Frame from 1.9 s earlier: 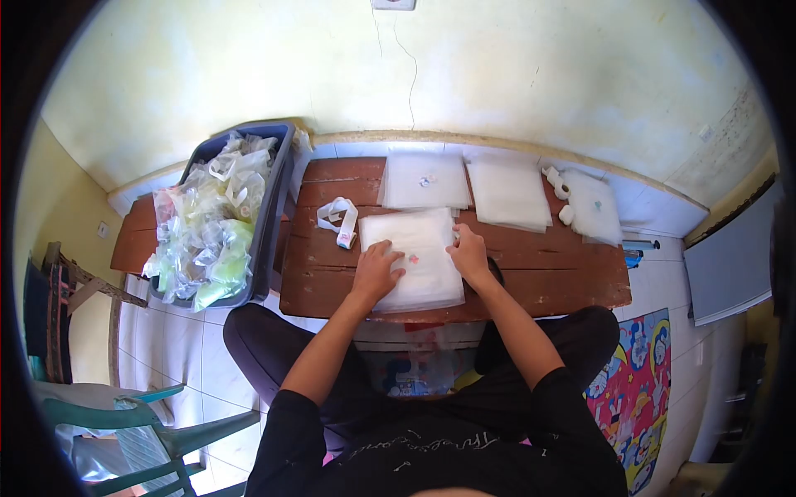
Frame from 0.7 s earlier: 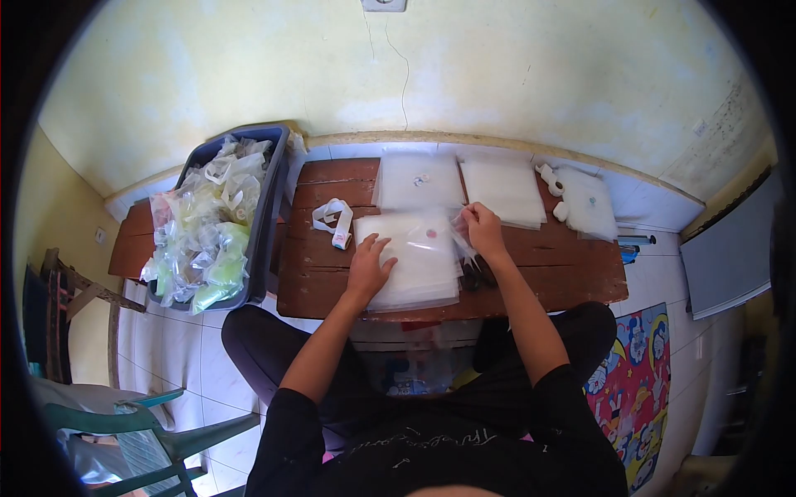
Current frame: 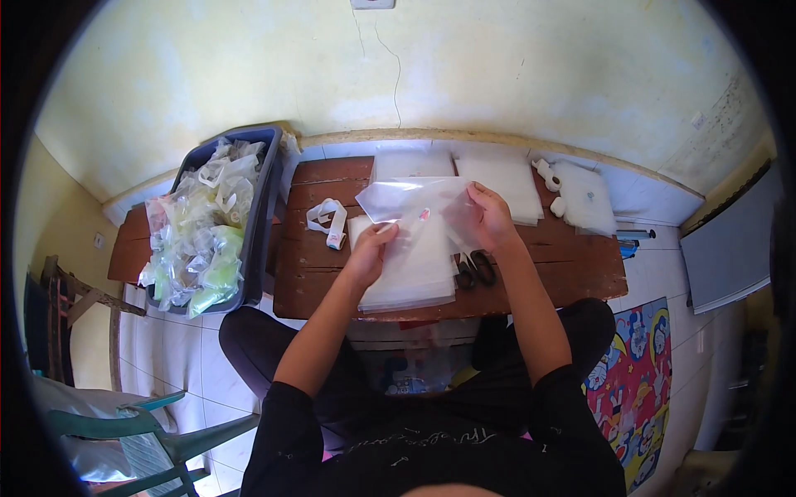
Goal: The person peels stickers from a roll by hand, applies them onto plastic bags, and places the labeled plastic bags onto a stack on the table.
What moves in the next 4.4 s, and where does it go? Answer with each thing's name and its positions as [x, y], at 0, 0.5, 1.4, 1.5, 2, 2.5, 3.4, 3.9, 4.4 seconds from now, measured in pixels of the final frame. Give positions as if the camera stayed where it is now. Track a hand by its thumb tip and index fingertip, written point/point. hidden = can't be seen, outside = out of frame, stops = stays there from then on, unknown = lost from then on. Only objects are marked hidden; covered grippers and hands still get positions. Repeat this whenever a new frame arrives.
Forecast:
clear plastic bag with pink sticker: [423, 215] [418, 202] [413, 178] stops
sticker roll with loose white backing strip: [328, 221] [328, 221] [328, 221] [328, 221] [328, 221] [328, 221] [335, 222] [351, 217] [355, 218]
left hand: [390, 221]/[401, 219] [385, 192]/[387, 195] [384, 175]/[376, 159] [385, 174]/[380, 157] [384, 187]/[381, 177] [337, 237]/[334, 228] [346, 234]/[343, 233] [352, 231]/[347, 224] [357, 229]/[357, 223]
right hand: [469, 184]/[457, 187] [461, 188]/[456, 195] [446, 173]/[450, 171] [443, 170]/[449, 163] [431, 185]/[434, 178] [374, 229]/[376, 227] [352, 240]/[351, 225] [354, 227]/[356, 204] [364, 212]/[364, 205]

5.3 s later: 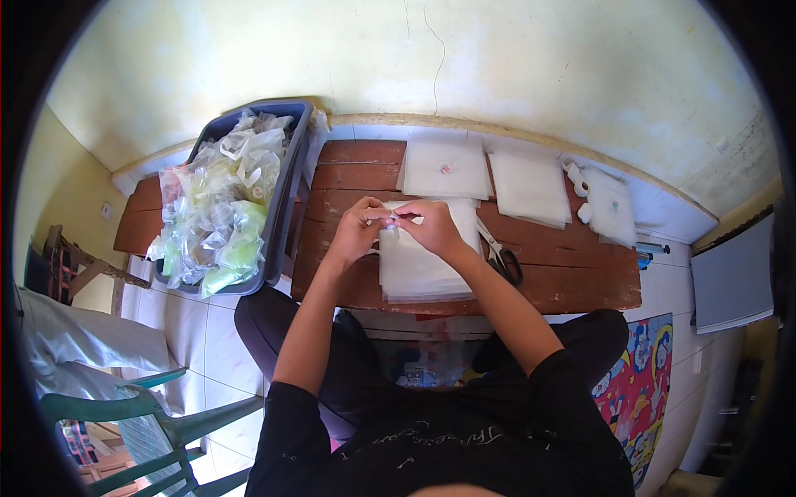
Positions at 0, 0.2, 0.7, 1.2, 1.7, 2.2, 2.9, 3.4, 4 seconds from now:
sticker roll with loose white backing strip: [387, 221] [388, 221] [392, 221] [394, 226] [396, 225] [380, 215] [369, 213] stops
round pink sticker: [392, 217] [393, 217] [397, 216] [410, 215] [422, 214] [434, 212] [437, 225] [439, 234] [443, 236]
round teal sticker: hidden hidden hidden [402, 223] [405, 223] [389, 212] [380, 206] stops
left hand: [390, 220]/[394, 216] [391, 220]/[395, 216] [393, 224]/[398, 217] [398, 225]/[400, 218] [399, 226]/[403, 217] [383, 220]/[376, 206] [448, 241]/[451, 233] [433, 234]/[433, 223] [431, 242]/[430, 228]
right hand: [396, 221]/[395, 211] [399, 220]/[399, 211] [406, 220]/[405, 216] [408, 221]/[411, 220] [415, 217]/[417, 214] [442, 214]/[443, 209] [461, 244]/[461, 239] [455, 235]/[452, 234] [447, 235]/[448, 240]

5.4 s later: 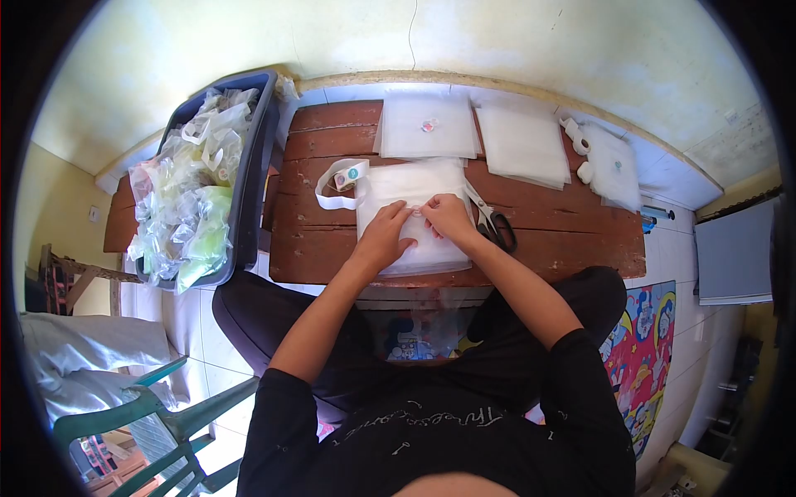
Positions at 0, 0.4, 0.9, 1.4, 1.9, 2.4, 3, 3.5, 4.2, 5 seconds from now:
clear plastic bag: [414, 215] [414, 215] [414, 215] [414, 215] [414, 215] [416, 214] [431, 211] [446, 182] [427, 126] [426, 127]
round pink sticker: [417, 211] [417, 212] [417, 212] [417, 212] [417, 212] [418, 213] [433, 212] [449, 183] [424, 127] [421, 128]
left hand: [412, 243]/[411, 209] [412, 243]/[415, 209] [413, 243]/[413, 209] [414, 240]/[413, 206] [414, 237]/[417, 212] [413, 229]/[412, 224] [424, 229]/[419, 221] [409, 193]/[395, 174] [391, 123]/[386, 112] [354, 180]/[349, 172]
right hand: [420, 208]/[424, 216] [421, 208]/[424, 214] [426, 216]/[427, 208] [451, 209]/[467, 185] [452, 210]/[468, 191] [453, 203]/[465, 184] [465, 189]/[464, 182] [490, 162]/[484, 157] [465, 118]/[473, 110] [390, 176]/[391, 175]

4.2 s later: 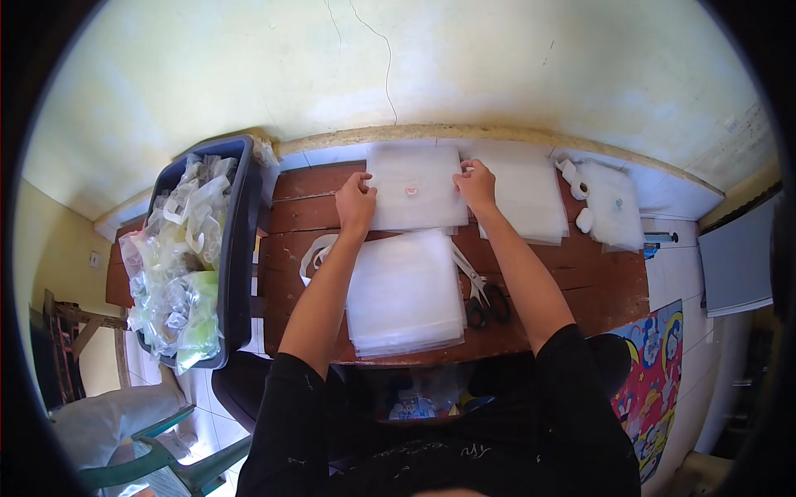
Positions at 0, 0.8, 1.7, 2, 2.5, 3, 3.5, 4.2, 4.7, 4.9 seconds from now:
sticker roll with loose white backing strip: [318, 256] [337, 257] [328, 257] [327, 259] [366, 270] [389, 284] [383, 278] [391, 281] [385, 276] [384, 276]
round teal sticker: [337, 254] [338, 253] [335, 256] [336, 260] [369, 276] [396, 291] [392, 281] [403, 282] [399, 276] [395, 276]
left hand: [374, 191]/[368, 178] [336, 267]/[330, 258] [320, 266]/[309, 248] [320, 261]/[312, 248] [358, 288]/[362, 262] [393, 302]/[396, 293] [383, 285]/[387, 285] [399, 297]/[401, 289] [395, 292]/[398, 288] [391, 290]/[397, 286]
right hand: [453, 177]/[462, 166] [373, 260]/[375, 257] [339, 268]/[328, 251] [336, 271]/[327, 258] [376, 293]/[364, 264] [410, 300]/[401, 288] [402, 306]/[398, 296] [410, 286]/[411, 280] [412, 287]/[409, 282] [402, 300]/[399, 291]

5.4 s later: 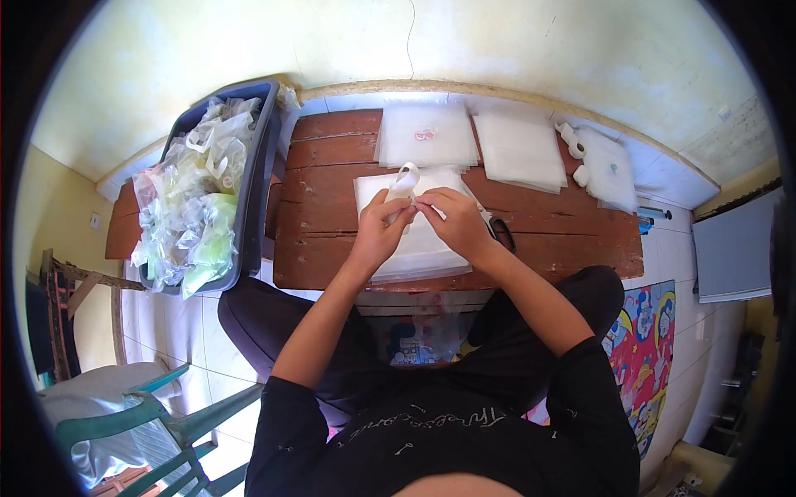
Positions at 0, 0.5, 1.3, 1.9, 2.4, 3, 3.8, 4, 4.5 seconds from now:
sticker roll with loose white backing strip: [403, 191] [403, 192] [355, 170] [333, 188] stops
round teal sticker: [413, 199] [414, 202] [428, 184] [426, 190] [429, 202] [427, 214] [418, 218] stops
left hand: [412, 210]/[412, 205] [413, 211]/[412, 206] [361, 186]/[362, 173] [352, 203]/[347, 190] [360, 196]/[347, 191] [405, 236]/[406, 220] [409, 238]/[410, 220] stops
right hand: [422, 207]/[421, 200] [424, 210]/[423, 204] [439, 183]/[434, 184] [437, 188]/[430, 182] [434, 198]/[432, 192] [429, 212]/[427, 207] [420, 212]/[415, 210] [418, 212]/[414, 208] [425, 216]/[424, 211]

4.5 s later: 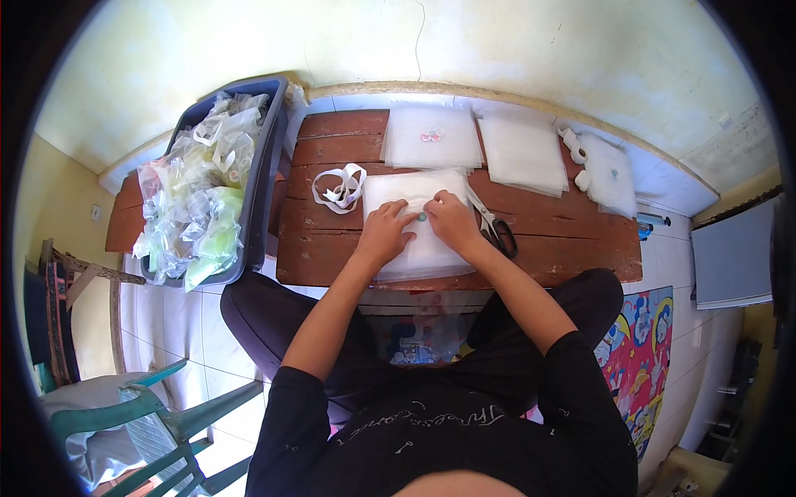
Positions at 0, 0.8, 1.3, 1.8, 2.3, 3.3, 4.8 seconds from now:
clear plastic bag: [419, 224] [421, 219] [427, 199] [438, 164] [439, 142] [433, 131] [428, 135]
round teal sticker: [422, 216] [423, 215] [426, 196] [436, 163] [438, 144] [431, 132] [427, 134]
left hand: [413, 236]/[417, 216] [411, 228]/[413, 211] [401, 204]/[384, 180] [404, 184]/[399, 153] [404, 156]/[400, 137] [411, 155]/[413, 140] [347, 208]/[342, 189]
right hand: [429, 215]/[428, 211] [465, 206]/[471, 188] [477, 187]/[476, 185] [490, 161]/[485, 156] [479, 146]/[478, 135] [458, 150]/[461, 134] [365, 198]/[360, 189]

